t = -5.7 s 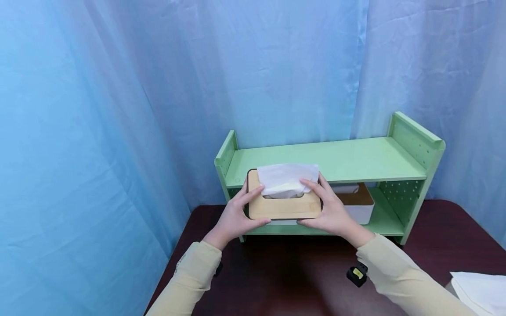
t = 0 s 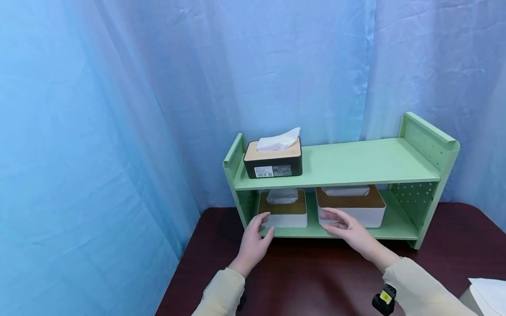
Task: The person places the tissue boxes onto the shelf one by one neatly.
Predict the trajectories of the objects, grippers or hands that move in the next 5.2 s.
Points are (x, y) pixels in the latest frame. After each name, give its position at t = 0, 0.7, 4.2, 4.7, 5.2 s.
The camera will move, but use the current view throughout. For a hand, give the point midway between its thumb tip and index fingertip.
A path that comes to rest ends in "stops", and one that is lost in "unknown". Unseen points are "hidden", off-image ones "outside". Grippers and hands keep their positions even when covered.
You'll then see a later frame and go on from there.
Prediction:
cream white tissue box: (487, 303) (487, 303) hidden hidden (403, 284)

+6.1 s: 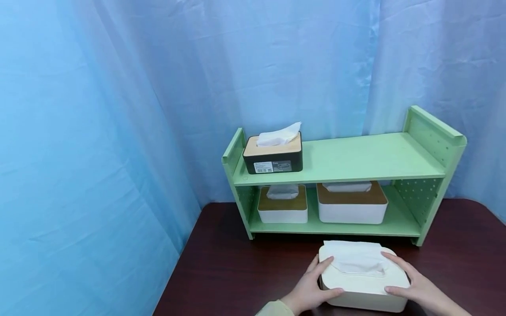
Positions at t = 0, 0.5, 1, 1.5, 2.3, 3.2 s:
cream white tissue box: (363, 277) (355, 281) (353, 282) (352, 281) (352, 272) (364, 191)
left hand: (340, 271) (332, 274) (329, 276) (329, 275) (329, 269) (330, 203)
right hand: (384, 264) (380, 270) (377, 272) (376, 271) (378, 265) (397, 198)

